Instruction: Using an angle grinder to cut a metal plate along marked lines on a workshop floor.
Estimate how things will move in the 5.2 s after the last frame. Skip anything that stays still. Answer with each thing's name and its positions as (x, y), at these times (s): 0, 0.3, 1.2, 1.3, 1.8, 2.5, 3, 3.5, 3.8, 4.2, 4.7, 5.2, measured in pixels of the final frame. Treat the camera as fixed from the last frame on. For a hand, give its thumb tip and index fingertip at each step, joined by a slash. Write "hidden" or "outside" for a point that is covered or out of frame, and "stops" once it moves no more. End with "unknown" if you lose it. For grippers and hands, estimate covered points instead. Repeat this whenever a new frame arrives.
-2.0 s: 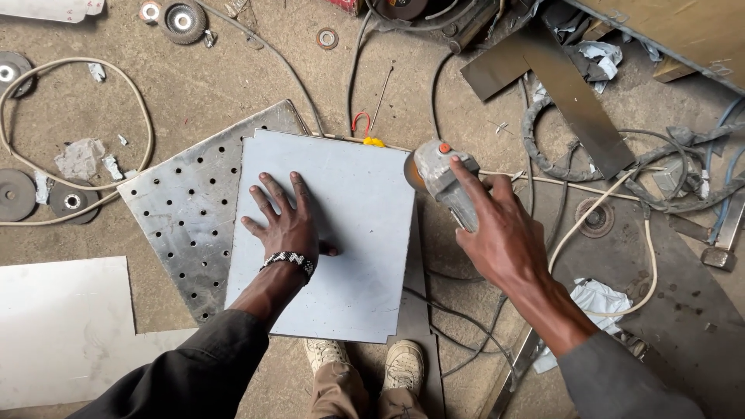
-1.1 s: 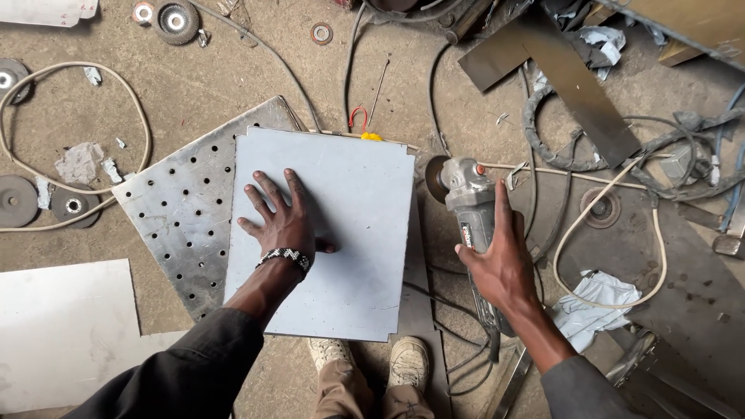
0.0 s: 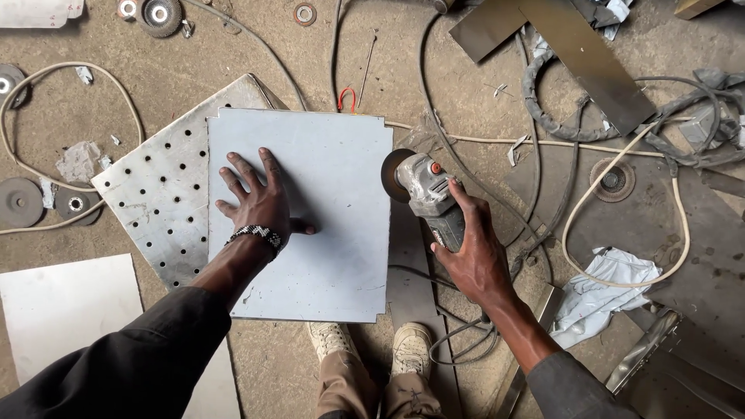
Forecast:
grey angle grinder: (445, 221) (446, 239) (443, 300) (443, 304) (442, 337) (444, 364) (446, 408) (448, 357) (448, 301) (447, 233) (468, 202) (539, 360)
pale blue metal plate with notched corners: (299, 215) (299, 216) (299, 209) (301, 208) (296, 209) (292, 205) (294, 209) (297, 208) (297, 210) (297, 209) (300, 212) (285, 205)
left hand: (313, 235)/(262, 154) (310, 233)/(261, 152) (309, 230)/(256, 149) (310, 231)/(256, 150) (308, 228)/(252, 149) (309, 228)/(242, 147) (311, 230)/(242, 150) (313, 228)/(241, 148) (313, 228)/(242, 148) (297, 227)/(246, 146) (289, 189)/(257, 143) (274, 92)/(250, 118)
right hand: (435, 249)/(450, 179) (435, 263)/(450, 197) (436, 327)/(445, 270) (435, 332)/(444, 274) (435, 361)/(444, 313) (433, 387)/(457, 338) (452, 417)/(464, 360) (451, 352)/(465, 311) (450, 299)/(465, 263) (448, 233)/(465, 201) (471, 195)/(468, 163) (548, 354)/(552, 311)

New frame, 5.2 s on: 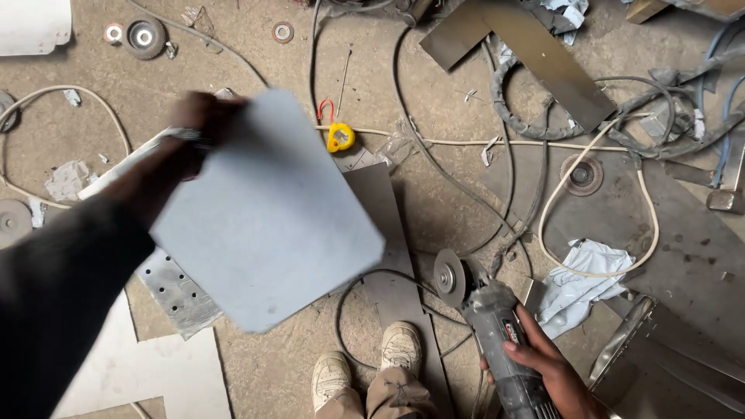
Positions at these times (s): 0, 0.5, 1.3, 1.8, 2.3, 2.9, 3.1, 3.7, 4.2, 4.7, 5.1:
grey angle grinder: (501, 340) (471, 297) (415, 220) (426, 213) (418, 208) (401, 229) (401, 226) (427, 231) (426, 234) (417, 240) (422, 172)
pale blue metal plate with notched corners: (262, 209) (273, 231) (256, 237) (259, 235) (260, 237) (257, 235) (256, 235) (263, 232) stops
left hand: (246, 104)/(225, 129) (204, 195)/(158, 181) (297, 268)/(247, 187) (299, 268)/(249, 187) (297, 268)/(249, 187) (296, 267)/(247, 187) (297, 267)/(248, 187) (296, 263)/(248, 186) (283, 253)/(240, 180) (292, 250)/(241, 184) (292, 254)/(241, 186)
right hand: (506, 332)/(514, 295) (452, 312)/(482, 241) (426, 249)/(400, 179) (435, 240)/(413, 161) (422, 236)/(411, 157) (407, 259)/(390, 184) (406, 254)/(389, 179) (409, 253)/(446, 181) (404, 252)/(446, 182) (409, 258)/(428, 184) (421, 206)/(402, 135)

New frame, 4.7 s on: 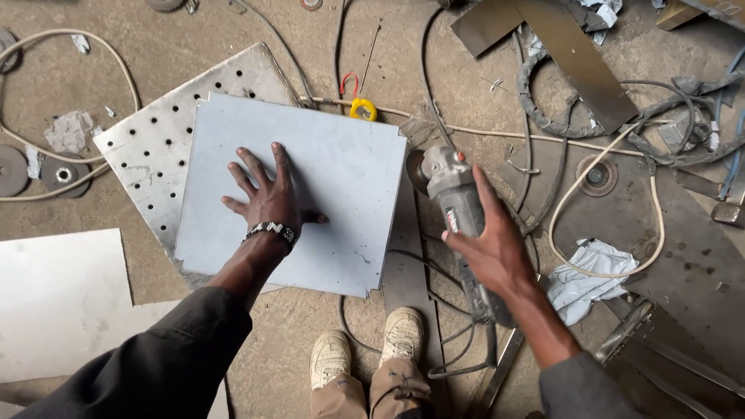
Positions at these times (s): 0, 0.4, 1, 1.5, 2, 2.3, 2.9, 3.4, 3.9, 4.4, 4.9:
grey angle grinder: (462, 219) (480, 147) (513, 139) (534, 203) (534, 344) (521, 322) (453, 284) (458, 291) (455, 304) (422, 296) (418, 298)
pale blue metal plate with notched corners: (291, 194) (287, 196) (288, 198) (294, 195) (295, 188) (270, 224) stops
left hand: (318, 222)/(274, 148) (318, 226)/(273, 149) (315, 226)/(273, 152) (338, 176)/(303, 116) (316, 89)/(285, 103) (277, 136)/(228, 107) (325, 234)/(280, 154) stops
right hand: (453, 236)/(479, 162) (477, 181)/(460, 108) (503, 151)/(476, 108) (521, 209)/(515, 158) (538, 342)/(541, 300) (510, 330)/(526, 263) (445, 313)/(464, 232) (448, 323)/(467, 241) (439, 333)/(470, 257) (408, 333)/(435, 259) (405, 333)/(428, 262)

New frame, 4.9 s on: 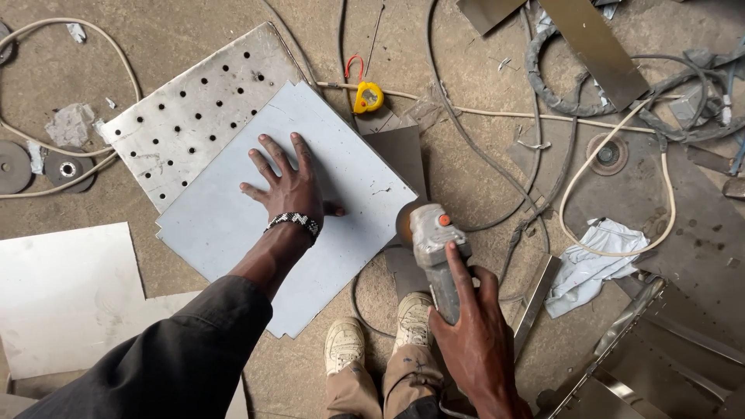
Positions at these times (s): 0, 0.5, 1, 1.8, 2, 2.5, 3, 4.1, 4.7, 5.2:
grey angle grinder: (445, 277) (467, 276) (477, 239) (485, 206) (480, 158) (454, 119) (446, 153) (444, 236) (433, 296) (441, 303)
pale blue metal plate with notched corners: (287, 208) (290, 207) (288, 178) (300, 143) stops
left hand: (340, 216)/(291, 135) (342, 213)/(292, 134) (333, 163)/(269, 105) (330, 256)/(351, 196) (336, 233)/(320, 150) (313, 217)/(291, 126) (311, 216)/(290, 126) stops
right hand: (433, 313)/(455, 241) (441, 299)/(498, 234) (454, 260)/(517, 187) (465, 223)/(519, 150) (459, 185)/(505, 96) (442, 146)/(471, 57) (434, 186)/(458, 102) (437, 271)/(447, 198) (436, 325)/(440, 270) (439, 334)/(455, 271)

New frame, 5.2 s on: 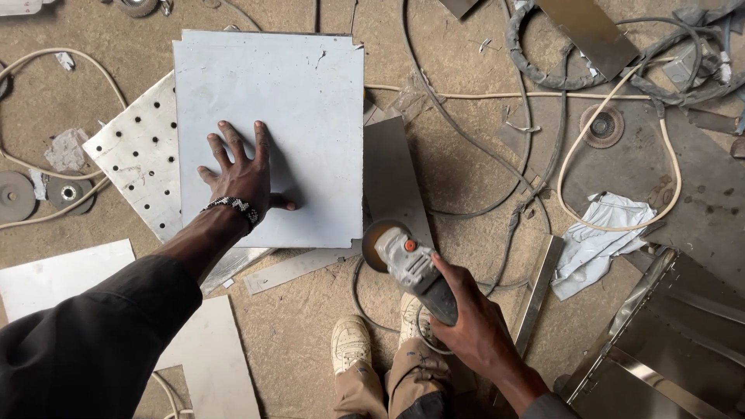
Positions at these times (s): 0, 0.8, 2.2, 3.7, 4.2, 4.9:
grey angle grinder: (428, 287) (413, 341) (403, 326) (454, 312) (489, 312) (483, 270)
pale blue metal plate with notched corners: (270, 141) (272, 139) (275, 137) (275, 140) (274, 143) (252, 220)
left hand: (297, 209)/(257, 122) (297, 209)/(256, 122) (299, 207)/(255, 123) (301, 211)/(270, 120) (368, 215)/(369, 185) (281, 154)/(236, 113)
right hand: (430, 319)/(439, 254) (410, 354)/(409, 302) (400, 340)/(399, 297) (443, 324)/(476, 256) (484, 327)/(512, 263) (477, 283)/(507, 223)

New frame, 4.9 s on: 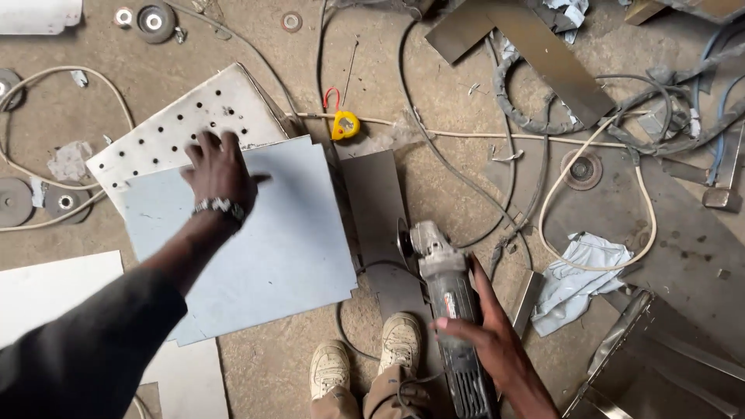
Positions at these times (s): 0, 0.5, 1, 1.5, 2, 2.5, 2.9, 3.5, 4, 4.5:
grey angle grinder: (452, 303) (409, 249) (392, 210) (388, 194) (415, 293) (417, 349) (435, 353) (457, 361) (466, 360) (483, 334)
pale blue metal plate with notched corners: (239, 241) (242, 232) (241, 234) (242, 235) (245, 235) (254, 236) (253, 237) (223, 246) (76, 277) (245, 195)
left hand: (273, 180)/(232, 140) (285, 243)/(243, 164) (284, 241)/(241, 164) (286, 241)/(243, 163) (290, 240)/(236, 167) (285, 239)/(237, 187) (266, 322)/(259, 331) (193, 318)/(194, 323) (14, 345)/outside (315, 197)/(316, 189)
right hand: (443, 315)/(478, 259) (405, 244)/(411, 210) (388, 204)/(385, 178) (381, 185)/(385, 161) (410, 292)/(420, 252) (420, 348)/(419, 310) (446, 363)/(434, 331) (468, 374)/(453, 339) (483, 381)/(470, 347) (497, 355)/(485, 325)

